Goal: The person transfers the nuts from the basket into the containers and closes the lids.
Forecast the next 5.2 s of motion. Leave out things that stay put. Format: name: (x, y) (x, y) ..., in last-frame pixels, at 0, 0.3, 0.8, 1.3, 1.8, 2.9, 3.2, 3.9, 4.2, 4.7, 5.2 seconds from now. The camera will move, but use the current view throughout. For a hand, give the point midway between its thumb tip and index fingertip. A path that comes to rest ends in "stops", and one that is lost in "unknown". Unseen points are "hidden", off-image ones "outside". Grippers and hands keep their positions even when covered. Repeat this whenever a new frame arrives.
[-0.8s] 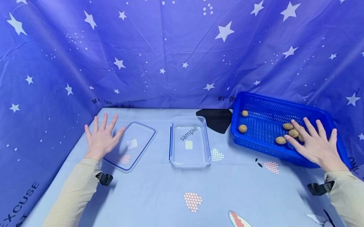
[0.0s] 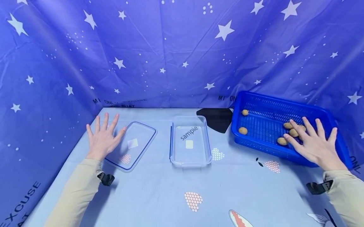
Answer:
left hand: (123, 121) (129, 122) (143, 124) (159, 127) (175, 130) (179, 129) stops
right hand: (294, 128) (293, 126) (289, 120) (283, 114) (272, 113) (261, 116) (256, 123) (246, 132) (247, 134) (248, 132) (250, 125)

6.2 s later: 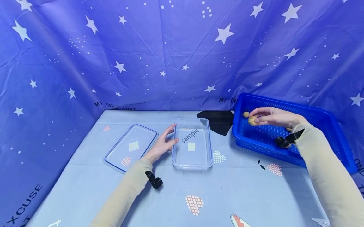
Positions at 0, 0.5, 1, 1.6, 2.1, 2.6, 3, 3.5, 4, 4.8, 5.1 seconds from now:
tan walnut: (253, 120) (250, 121) (242, 122) (230, 126) (219, 125) (210, 120) (201, 120) (190, 122) (183, 126) (183, 130) (183, 130)
right hand: (256, 119) (253, 119) (246, 121) (233, 124) (223, 123) (213, 119) (203, 119) (192, 120) (185, 125) (187, 125) (189, 124)

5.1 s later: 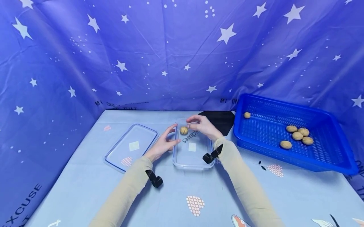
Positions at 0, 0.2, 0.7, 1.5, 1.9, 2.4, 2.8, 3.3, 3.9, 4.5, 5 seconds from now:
right hand: (190, 124) (193, 123) (201, 120) (225, 119) (239, 121) (256, 126) (269, 129) (282, 133) (288, 136) (285, 142) (285, 145)

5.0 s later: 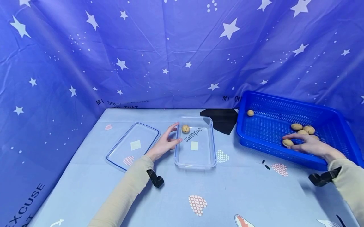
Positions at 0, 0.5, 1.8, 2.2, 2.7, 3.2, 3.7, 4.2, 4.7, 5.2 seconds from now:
tan walnut: (288, 143) (288, 137) (274, 129) (261, 129) (243, 131) (230, 128) (217, 127) (202, 131) (191, 134) (188, 140)
right hand: (290, 143) (290, 137) (277, 129) (264, 128) (245, 130) (233, 127) (219, 127) (204, 131) (192, 134) (189, 141)

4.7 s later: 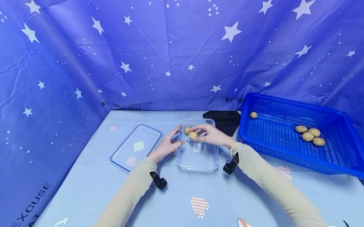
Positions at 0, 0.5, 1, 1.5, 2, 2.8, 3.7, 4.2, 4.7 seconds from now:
tan walnut: (193, 136) (190, 141) (185, 152) stops
right hand: (195, 136) (192, 142) (192, 144) (195, 143) (206, 145) (231, 144) (259, 126) (276, 117) (286, 114)

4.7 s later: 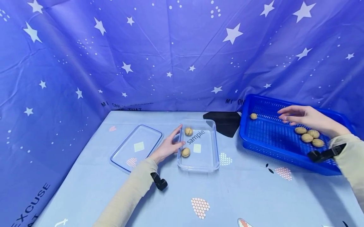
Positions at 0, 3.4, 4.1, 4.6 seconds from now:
tan walnut: (307, 137) (296, 133) (292, 126) (288, 121)
right hand: (286, 115) (301, 133) (294, 126) (292, 120)

